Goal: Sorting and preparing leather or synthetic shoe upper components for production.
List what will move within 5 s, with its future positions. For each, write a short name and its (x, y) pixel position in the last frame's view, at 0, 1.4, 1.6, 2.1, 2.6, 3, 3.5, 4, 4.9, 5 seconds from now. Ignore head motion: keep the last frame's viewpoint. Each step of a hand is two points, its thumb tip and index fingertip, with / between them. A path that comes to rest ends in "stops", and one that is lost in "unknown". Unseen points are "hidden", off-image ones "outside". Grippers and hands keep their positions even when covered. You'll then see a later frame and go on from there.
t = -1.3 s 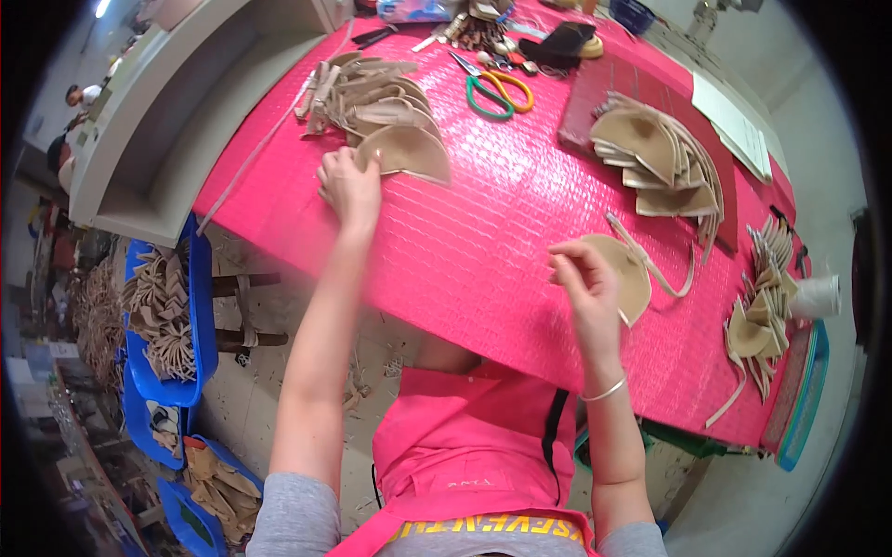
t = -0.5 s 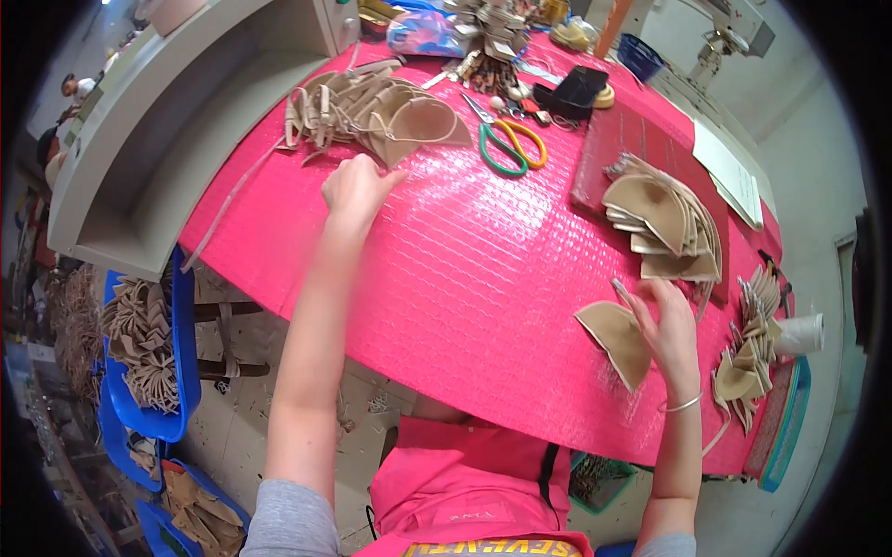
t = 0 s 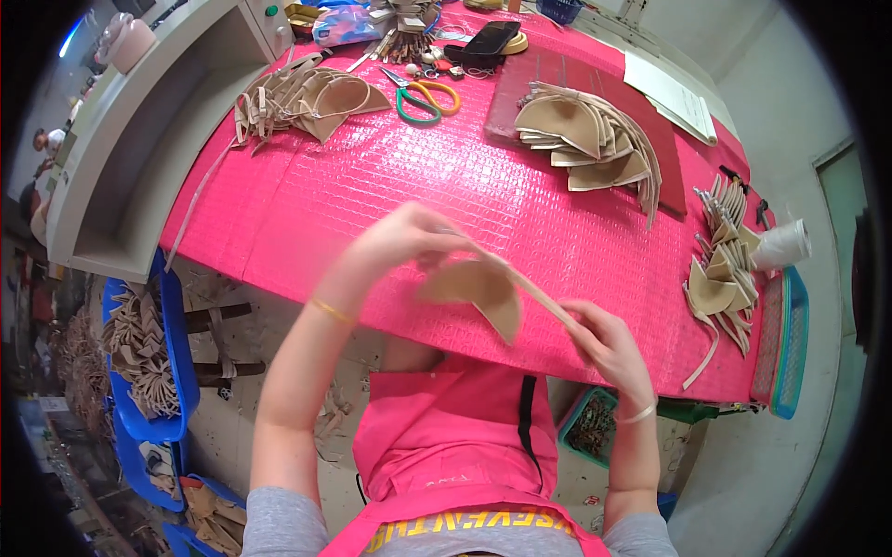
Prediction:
tan leather heel piece with strap: (477, 291) (470, 282) (485, 290) (487, 285) (473, 270) (488, 263) (488, 275) (478, 272) (459, 278) (457, 285)
left hand: (466, 244)/(468, 251) (458, 233)/(452, 219) (487, 253)/(485, 233) (475, 246)/(477, 225) (470, 247)/(472, 223) (500, 267)/(506, 265) (518, 293)/(537, 300) (507, 279)/(531, 279) (496, 312)/(510, 301) (493, 312)/(506, 300)
right hand: (571, 326)/(562, 309) (592, 259)/(584, 254) (503, 264)/(498, 260) (487, 250)/(477, 247) (486, 242)/(480, 239) (505, 270)/(506, 247) (529, 333)/(520, 321) (528, 340)/(518, 330) (520, 294)/(519, 289) (514, 309)/(511, 298)

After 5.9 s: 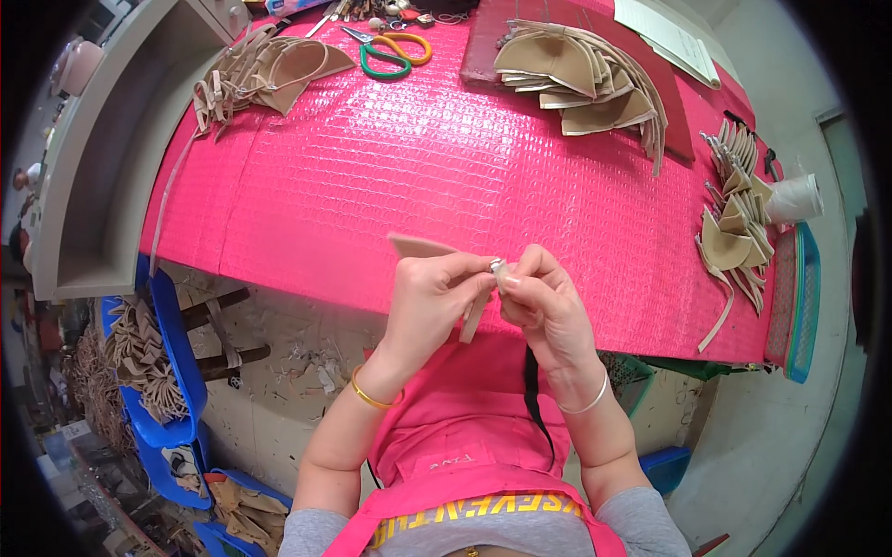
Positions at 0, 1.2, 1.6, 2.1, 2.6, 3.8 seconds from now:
tan leather heel piece with strap: (435, 251) (310, 75) stops
tan leather heel piece with strap: (549, 58) (549, 58) (524, 70) (489, 192) (425, 275) (424, 261)
tan leather heel piece with strap: hidden hidden hidden (497, 229) (509, 208) (509, 208)
tan leather heel piece with strap: hidden hidden hidden (491, 144) (516, 157) (516, 157)
left hand: (487, 276)/(493, 264) (298, 90)/(273, 112) (395, 71)/(389, 56) (474, 184)/(474, 174) (381, 205)/(394, 198) (388, 216)/(381, 189)
right hand: (513, 276)/(527, 288) (518, 164)/(512, 151) (549, 56)/(549, 44) (512, 169)/(510, 153) (614, 402)/(607, 386) (428, 226)/(415, 218)

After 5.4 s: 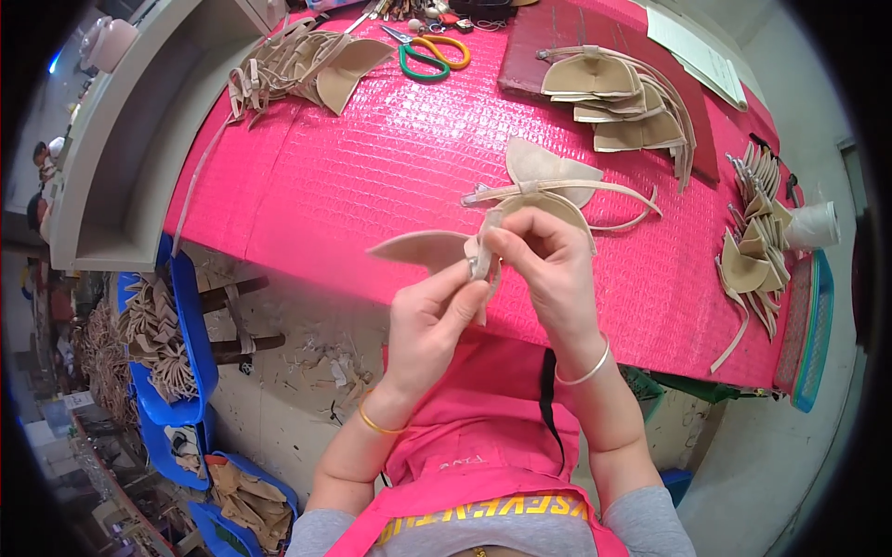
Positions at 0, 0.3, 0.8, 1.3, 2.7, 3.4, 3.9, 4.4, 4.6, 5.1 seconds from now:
tan leather heel piece with strap: (435, 251) (412, 250) (412, 267) (404, 248) (361, 79) stops
tan leather heel piece with strap: (551, 210) (551, 210) (551, 210) (551, 210) (486, 267) (472, 240) (455, 244) (442, 253) (427, 246) (428, 259)
left hand: (480, 281)/(496, 264) (457, 271)/(465, 241) (456, 277)/(454, 263) (382, 216)/(377, 198) (423, 244)/(441, 221) (451, 257)/(447, 219) (427, 274)/(431, 264) (467, 262)/(510, 252) (468, 259)/(504, 246) (464, 260)/(499, 247)
right hand: (491, 233)/(493, 241) (489, 275)/(486, 285) (463, 259)/(468, 262) (404, 188)/(401, 180) (595, 367)/(590, 348) (468, 253)/(461, 247) (477, 265)/(469, 254) (508, 320)/(507, 312) (497, 323)/(497, 322) (495, 329)/(485, 320)

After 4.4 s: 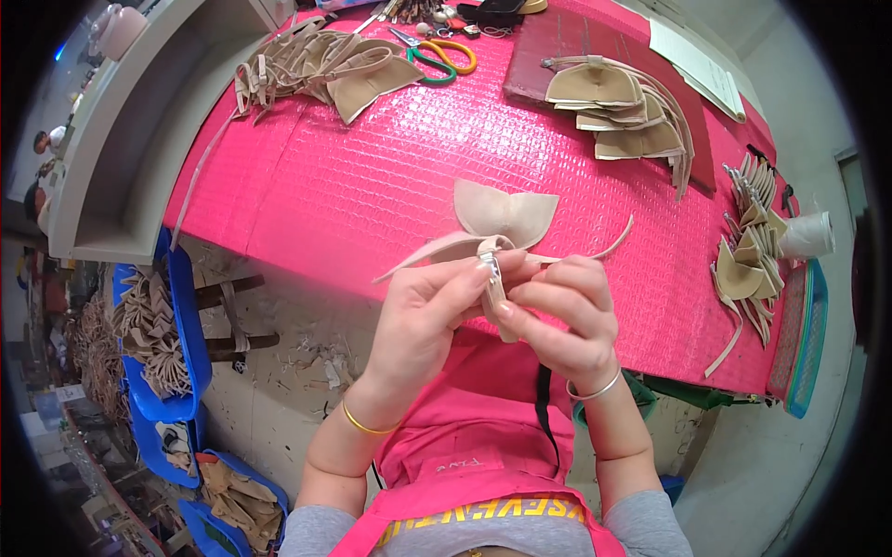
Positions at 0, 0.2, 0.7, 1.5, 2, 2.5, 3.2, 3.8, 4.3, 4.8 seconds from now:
tan leather heel piece with strap: (449, 251) (434, 244) (435, 256) (411, 243) (400, 248) (408, 252) (366, 73) (397, 90) stops
tan leather heel piece with strap: (505, 214) (505, 214) (505, 214) (505, 214) (505, 214) (505, 214) (505, 214) (472, 289) (478, 257) (463, 268)
left hand: (470, 262)/(511, 253) (471, 259)/(506, 248) (467, 260)/(501, 248) (462, 281)/(466, 248) (460, 274)/(459, 249) (462, 282)/(458, 272) (356, 109)/(297, 98) (403, 258)/(411, 253) (445, 191)/(452, 199) (447, 201)/(463, 192)
right hand: (508, 319)/(509, 310) (498, 322)/(498, 321) (495, 328)/(487, 319) (491, 287)/(498, 296) (485, 266)/(494, 275) (455, 257)/(455, 261) (542, 237)/(550, 218) (616, 352)/(607, 337) (541, 256)/(530, 235) (473, 213)/(463, 219)

